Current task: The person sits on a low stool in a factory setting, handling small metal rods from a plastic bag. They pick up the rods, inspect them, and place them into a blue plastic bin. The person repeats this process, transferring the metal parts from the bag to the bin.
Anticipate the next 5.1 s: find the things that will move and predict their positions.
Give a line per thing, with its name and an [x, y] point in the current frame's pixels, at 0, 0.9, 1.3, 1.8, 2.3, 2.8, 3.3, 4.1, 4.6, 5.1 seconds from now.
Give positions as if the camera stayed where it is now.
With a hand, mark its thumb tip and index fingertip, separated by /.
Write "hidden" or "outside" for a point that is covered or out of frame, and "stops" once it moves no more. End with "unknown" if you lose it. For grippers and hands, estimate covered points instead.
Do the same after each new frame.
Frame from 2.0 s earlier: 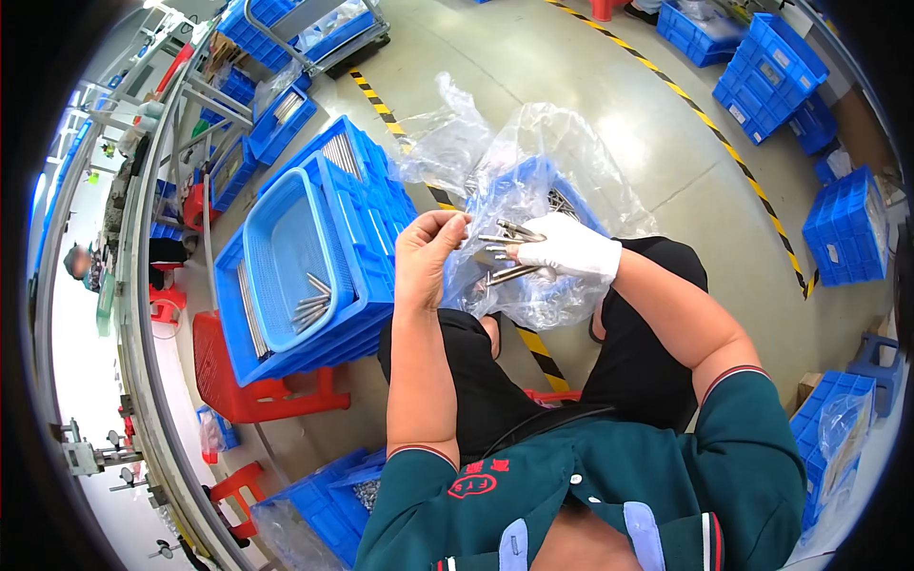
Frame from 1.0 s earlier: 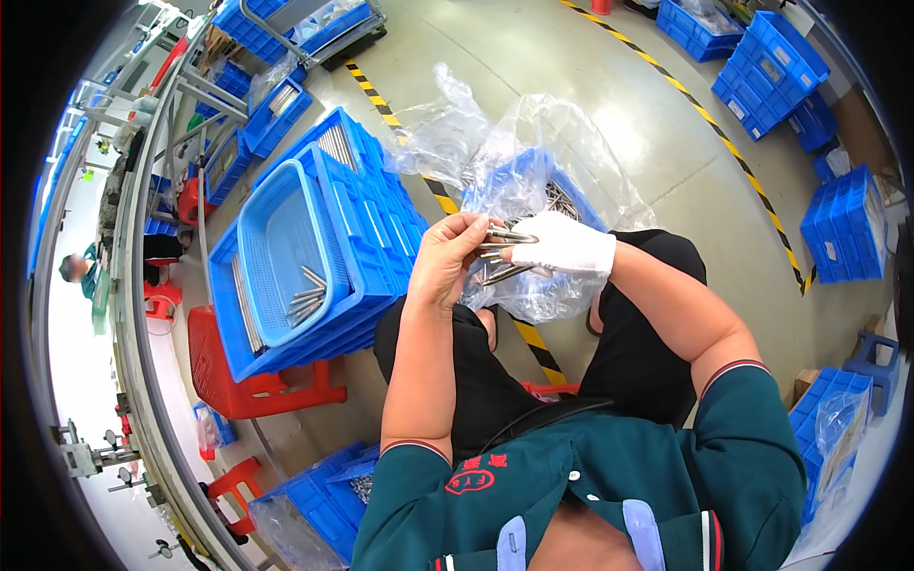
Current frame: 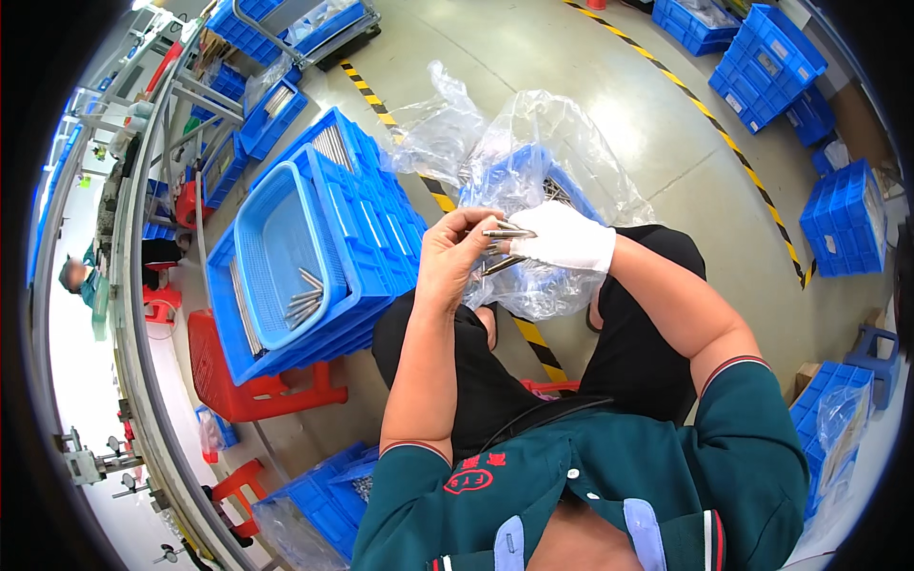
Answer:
bunch of silver metal rods: [508, 243] [511, 235] [511, 231] [513, 228] [509, 222] [514, 218] [516, 215] [503, 189] [504, 211] [500, 248]
left hand: [491, 219]/[499, 218] [488, 235]/[483, 222] [487, 234]/[484, 220] [489, 238]/[482, 224] [474, 220]/[484, 222] [479, 213]/[486, 212] [494, 216]/[495, 213] [488, 189]/[498, 159] [471, 195]/[486, 200] [486, 188]/[480, 202]
right hand: [502, 250]/[512, 244] [508, 242]/[525, 237] [513, 235]/[527, 234] [523, 237]/[532, 230] [524, 230]/[531, 223] [528, 226]/[534, 219] [525, 220]/[532, 219] [474, 190]/[481, 179] [501, 171]/[493, 184] [495, 253]/[492, 258]

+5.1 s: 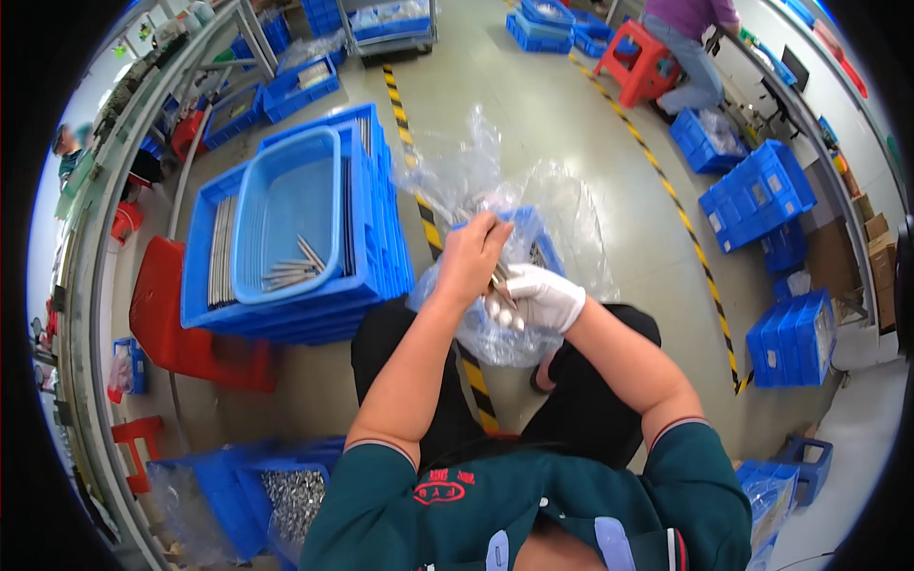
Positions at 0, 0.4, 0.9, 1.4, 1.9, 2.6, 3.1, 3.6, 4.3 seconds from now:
bunch of silver metal rods: [501, 283] [506, 260] [535, 242] [537, 243] [528, 252] [533, 246] [534, 244] [524, 253] [523, 252]
left hand: [507, 227]/[495, 238] [469, 211]/[477, 220] [482, 226]/[491, 233] [484, 230]/[495, 239] [492, 240]/[499, 248] [493, 239]/[501, 248] [503, 249]/[500, 250] [496, 250]/[494, 247] [488, 242]/[487, 240]
right hand: [498, 285]/[491, 289] [506, 265]/[503, 282] [531, 255]/[535, 264] [531, 254]/[537, 251] [529, 263]/[539, 257] [531, 257]/[535, 252] [531, 256]/[537, 254] [523, 264]/[532, 264] [525, 263]/[531, 265]

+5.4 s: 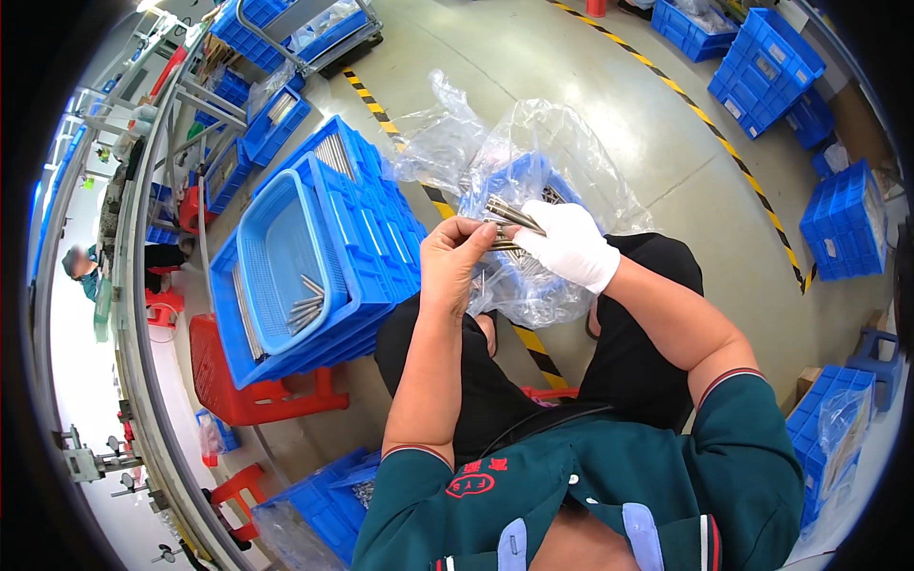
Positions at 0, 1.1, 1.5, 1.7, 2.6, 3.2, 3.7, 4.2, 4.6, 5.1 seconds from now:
bunch of silver metal rods: [511, 224] [512, 217] [510, 222] [506, 228] [507, 249] [510, 251] [512, 253] [511, 252] [505, 259] [505, 263]
left hand: [491, 228]/[487, 228] [484, 221]/[490, 223] [480, 220]/[483, 223] [473, 217]/[480, 218] [463, 217]/[473, 220] [471, 228]/[481, 229] [471, 235]/[480, 233] [467, 231]/[474, 230] [469, 232]/[474, 225] [478, 243]/[478, 238]
right hand: [513, 233]/[524, 228] [514, 223]/[523, 224] [513, 227]/[523, 229] [510, 234]/[521, 233] [507, 249]/[515, 261] [506, 248]/[513, 264] [507, 246]/[512, 266] [505, 245]/[512, 269] [498, 251]/[516, 279] [497, 259]/[522, 279]

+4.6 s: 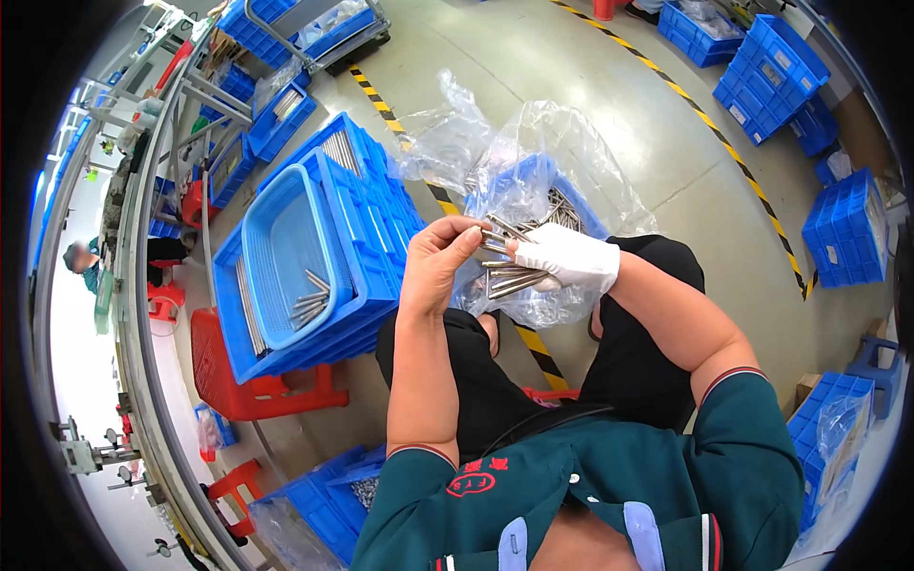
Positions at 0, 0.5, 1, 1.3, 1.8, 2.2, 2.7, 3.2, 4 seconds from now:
bunch of silver metal rods: [511, 258] [511, 263] [508, 271] [514, 279] [505, 266] [299, 290] [302, 314] [311, 298] [311, 298]
left hand: [476, 230]/[481, 224] [485, 242]/[485, 237] [478, 237]/[480, 231] [483, 249]/[485, 241] [441, 215]/[447, 213] [469, 215]/[468, 203] [458, 209]/[464, 210] [428, 216]/[440, 221] [454, 216]/[470, 220]
right hand: [505, 250]/[522, 278] [503, 258]/[528, 279] [500, 269]/[530, 285] [506, 276]/[536, 294] [497, 264]/[518, 278] [316, 301]/[320, 285] [320, 304]/[323, 302] [514, 187]/[517, 191] [540, 257]/[542, 259]

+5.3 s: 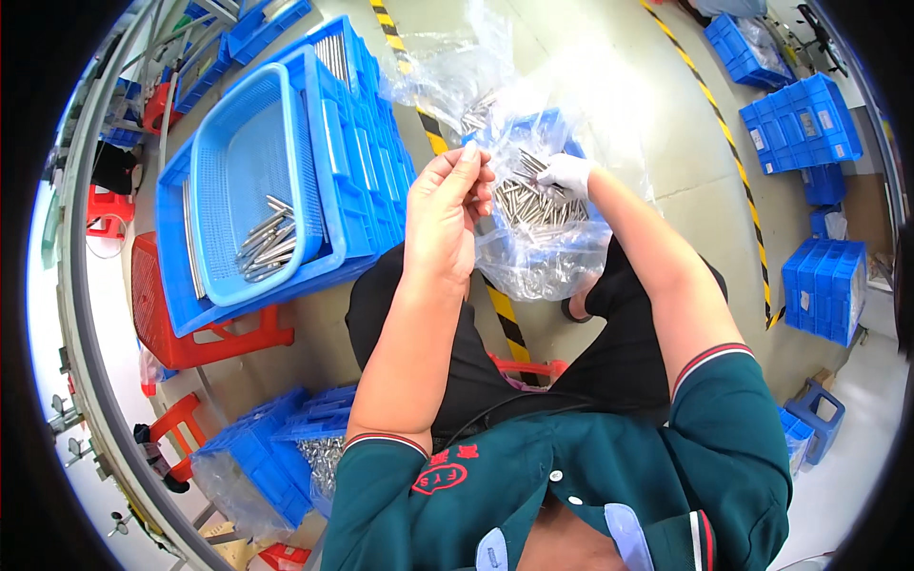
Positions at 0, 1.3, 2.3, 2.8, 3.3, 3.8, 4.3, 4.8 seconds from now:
bunch of silver metal rods: [533, 170] [556, 172] [570, 173] [572, 171] [568, 174] [560, 184] [560, 187] [553, 188]
left hand: [471, 149]/[486, 156] [457, 137]/[475, 145] [513, 171]/[520, 187] [520, 178]/[530, 183] [523, 180]/[528, 178] [519, 182]/[525, 179] [529, 189]/[532, 187] [517, 178]/[526, 178]
right hand: [537, 182]/[532, 183] [552, 184]/[540, 197] [569, 193]/[569, 182] [570, 193]/[574, 185] [568, 192]/[572, 186] [559, 202]/[570, 198] [558, 205]/[565, 196] [555, 193]/[552, 199]

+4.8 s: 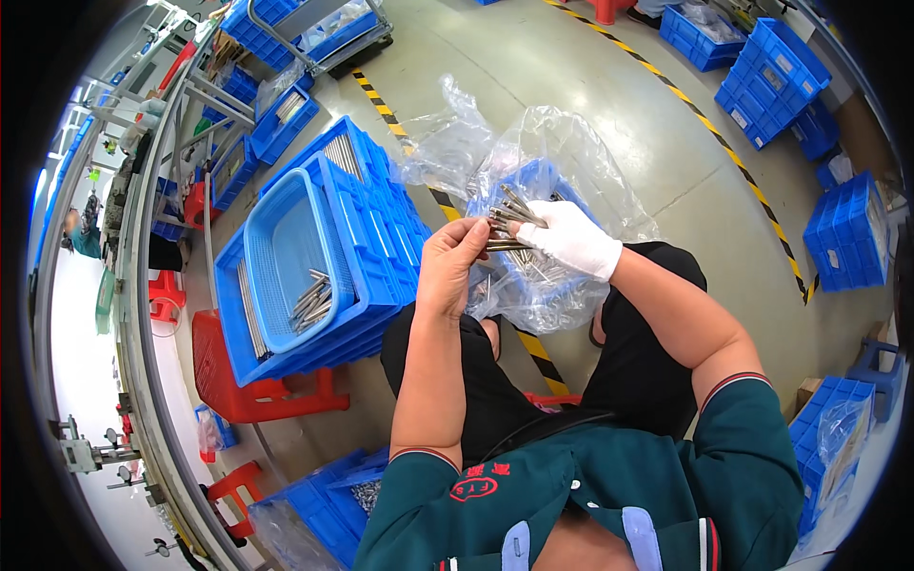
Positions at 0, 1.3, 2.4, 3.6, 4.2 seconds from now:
bunch of silver metal rods: [514, 224] [517, 228] [515, 229] [512, 243] [509, 244]
right hand: [514, 227]/[521, 233] [517, 231]/[532, 234] [515, 232]/[531, 236] [508, 246]/[529, 249] [506, 247]/[527, 250]

